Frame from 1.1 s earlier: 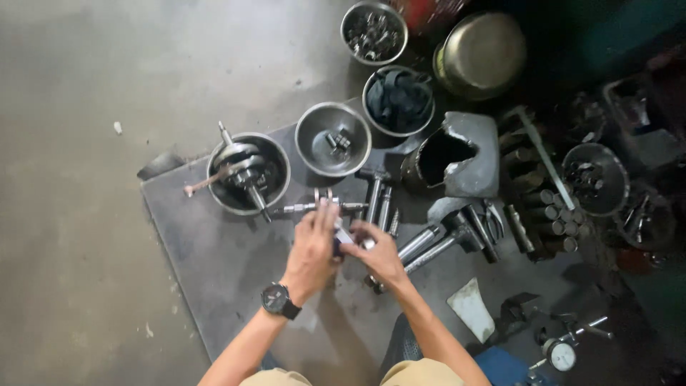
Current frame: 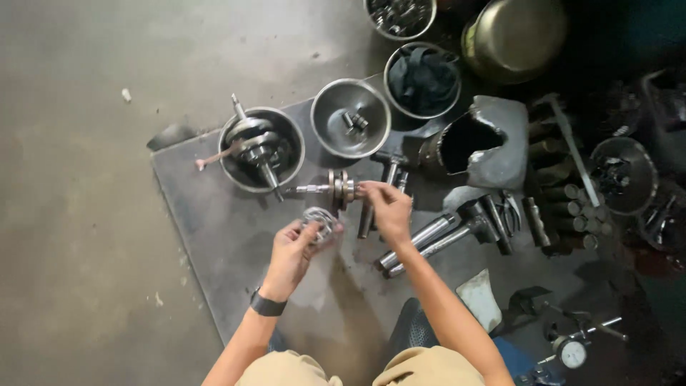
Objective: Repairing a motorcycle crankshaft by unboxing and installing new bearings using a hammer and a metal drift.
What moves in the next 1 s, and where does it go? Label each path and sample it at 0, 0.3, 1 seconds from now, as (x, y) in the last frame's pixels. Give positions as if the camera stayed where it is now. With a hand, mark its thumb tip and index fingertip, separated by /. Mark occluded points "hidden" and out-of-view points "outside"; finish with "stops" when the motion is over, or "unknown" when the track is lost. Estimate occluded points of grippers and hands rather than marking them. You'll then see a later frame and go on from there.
steel ball bearing: (318, 225) (286, 206) (281, 228)
left hand: (315, 224)/(326, 220) (269, 215)/(287, 209) (252, 245)/(287, 223)
right hand: (365, 190)/(358, 187) (340, 230)/(340, 229) (350, 181)/(346, 179)

